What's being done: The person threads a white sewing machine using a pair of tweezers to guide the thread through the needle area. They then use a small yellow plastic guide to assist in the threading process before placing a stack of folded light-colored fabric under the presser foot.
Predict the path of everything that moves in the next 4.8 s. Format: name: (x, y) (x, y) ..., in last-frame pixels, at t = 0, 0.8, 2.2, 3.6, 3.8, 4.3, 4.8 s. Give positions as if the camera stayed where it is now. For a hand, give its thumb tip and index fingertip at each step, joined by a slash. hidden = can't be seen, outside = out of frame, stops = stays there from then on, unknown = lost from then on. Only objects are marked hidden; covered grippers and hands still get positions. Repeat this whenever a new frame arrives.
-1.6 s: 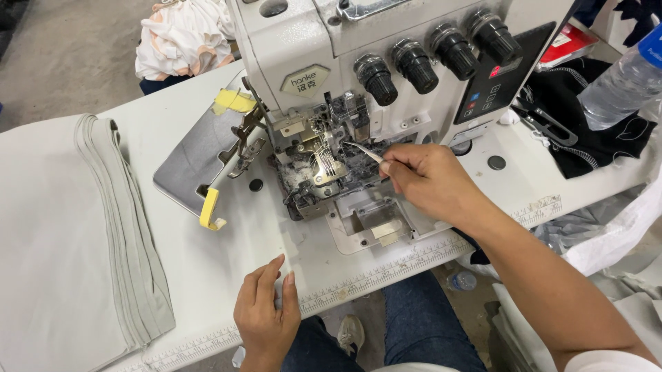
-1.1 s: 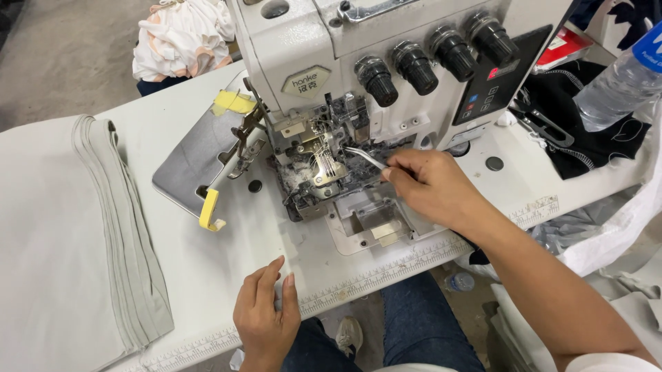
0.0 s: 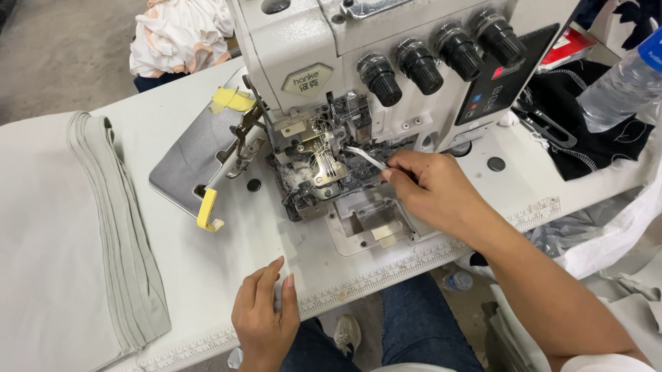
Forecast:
metal tweezers: (375, 161) (376, 166) (375, 158) (393, 171) (379, 161) (409, 174) (398, 181)
left hand: (287, 276)/(280, 261) (287, 278)/(281, 263) (287, 277)/(280, 262) (320, 191)/(324, 172) (329, 193)/(332, 174) (367, 161)/(366, 153) (356, 158)/(355, 163)
right hand: (387, 173)/(401, 197) (386, 172)/(399, 196) (388, 167)/(402, 191) (396, 186)/(391, 187) (385, 173)/(376, 179) (414, 181)/(400, 186) (403, 190)/(393, 184)

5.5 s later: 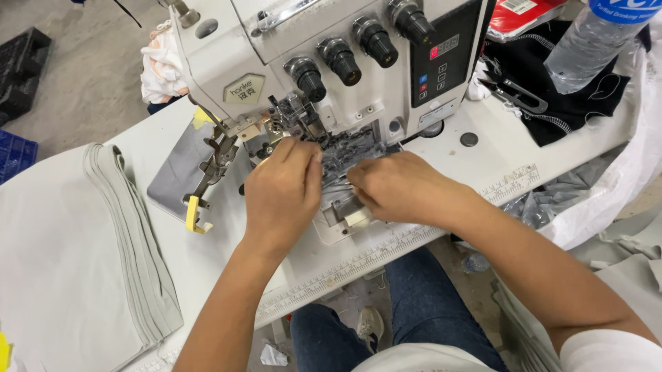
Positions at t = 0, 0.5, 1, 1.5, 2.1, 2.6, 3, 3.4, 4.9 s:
metal tweezers: (344, 184) (364, 178) (382, 186) (491, 107) (542, 47) (471, 105) stops
white sewing thread: (325, 160) (303, 144) hidden hidden (283, 157) (273, 183) (326, 205) (303, 152) (306, 145)
left hand: (314, 155)/(316, 158) (286, 133)/(293, 156) (69, 198)/(77, 211) (220, 216)/(219, 206) (277, 164)/(274, 178) (250, 189)/(257, 199) (344, 254)/(350, 265) (267, 179)/(265, 179) (139, 195)/(134, 185)
right hand: (364, 189)/(360, 190) (382, 183)/(386, 184) (397, 193)/(392, 189) (490, 126)/(476, 118) (535, 89)/(534, 70) (474, 112)/(461, 107) (310, 181)/(302, 198) (335, 167)/(325, 172) (322, 128)/(316, 132)

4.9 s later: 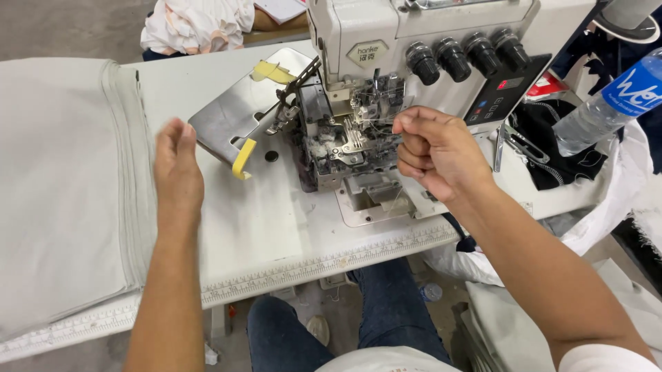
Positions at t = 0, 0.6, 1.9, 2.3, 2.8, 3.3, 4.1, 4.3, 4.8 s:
metal tweezers: (499, 148) (499, 148) (499, 148) (499, 148) (499, 148) (499, 148) (520, 128) (540, 138) (491, 141)
hinged metal cloth plate: (243, 114) (306, 133) (336, 151) stops
white sewing thread: (381, 133) (378, 127) (347, 130) (314, 137) (335, 132) (348, 125) stops
left hand: (189, 130)/(177, 120) (265, 176)/(268, 169) (340, 148)/(339, 147) (266, 155)/(267, 154) (322, 144)/(316, 134) (328, 129)/(326, 139) (328, 127)/(328, 135) (328, 129)/(329, 136) (329, 132)/(334, 136)
right hand: (403, 122)/(395, 125) (400, 116)/(392, 120) (341, 170)/(330, 174) (336, 279)/(326, 262) (404, 282)/(390, 269) (525, 149)/(518, 149) (528, 152)/(516, 138) (546, 170)/(545, 149) (515, 159)/(502, 144)

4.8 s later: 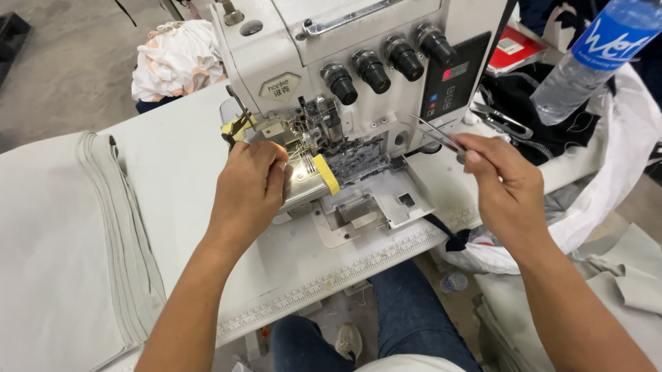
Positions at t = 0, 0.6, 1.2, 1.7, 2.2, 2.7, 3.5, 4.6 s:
metal tweezers: (443, 137) (417, 121) (460, 142) (452, 161) (431, 115) (422, 104) (368, 146) (480, 174)
white sewing thread: (295, 153) (293, 153) (282, 154) (283, 154) (285, 152) (283, 153) (281, 155) (273, 158)
left hand: (275, 164)/(283, 166) (276, 164)/(280, 166) (253, 163)/(259, 163) (280, 159)/(277, 150) (282, 161)/(274, 170) (267, 160)/(262, 165) (267, 163)/(262, 166) (249, 159)/(248, 165)
right hand: (471, 152)/(456, 138) (436, 128)/(433, 117) (482, 154)/(478, 148) (468, 170)/(465, 163) (449, 131)/(448, 122) (440, 117)/(441, 112) (364, 112)/(361, 114) (457, 154)/(452, 153)

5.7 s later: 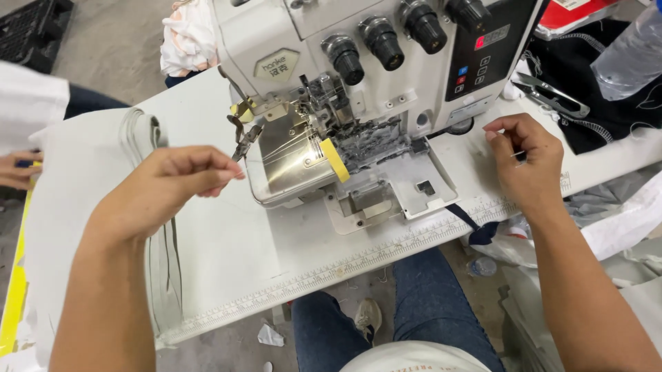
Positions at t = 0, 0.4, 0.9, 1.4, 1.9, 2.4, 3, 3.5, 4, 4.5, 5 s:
metal tweezers: (519, 155) (512, 155) (591, 72) (520, 90) hidden hidden hidden (521, 116) stops
metal presser foot arm: (241, 129) (241, 129) (241, 129) (241, 129) (233, 156) (251, 140) (283, 157) (249, 162) (268, 155) (261, 161) (258, 148)
white sewing thread: (279, 153) (282, 152) (282, 152) (282, 152) hidden hidden hidden (278, 151) (272, 154) (265, 156) (265, 156)
left hand: (227, 175)/(244, 178) (191, 185)/(188, 181) (215, 175)/(214, 162) (241, 182)/(244, 166) (272, 199)/(257, 176) (253, 200)/(245, 170) (240, 177)/(242, 159) (266, 156)/(275, 161) (275, 150)/(273, 157) (202, 19)/(215, 40) (245, 12)/(237, 39)
right hand: (495, 132)/(489, 132) (490, 135)/(485, 133) (601, 110)/(597, 87) (544, 106)/(544, 91) (248, 153)/(241, 140) (252, 110)/(260, 114) (285, 129)/(291, 125) (285, 175)/(286, 170) (299, 156)/(304, 168) (314, 191)/(293, 175) (313, 197)/(299, 171)

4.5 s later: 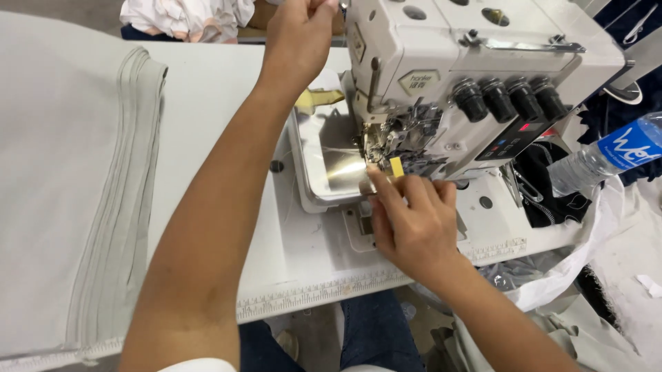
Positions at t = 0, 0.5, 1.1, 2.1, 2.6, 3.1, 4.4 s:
metal presser foot arm: (370, 148) (393, 134) stops
left hand: (331, 2)/(329, 24) (341, 14)/(324, 32) outside/(301, 18) (335, 193)/(330, 179) (381, 229)/(385, 207) (379, 218)/(382, 195) (383, 207)/(386, 195)
right hand: (377, 192)/(370, 171) (384, 197)/(383, 168) (402, 220)/(406, 196) (405, 169)/(401, 155) (394, 160)/(387, 151) (395, 156)/(390, 155) (400, 166)/(400, 156)

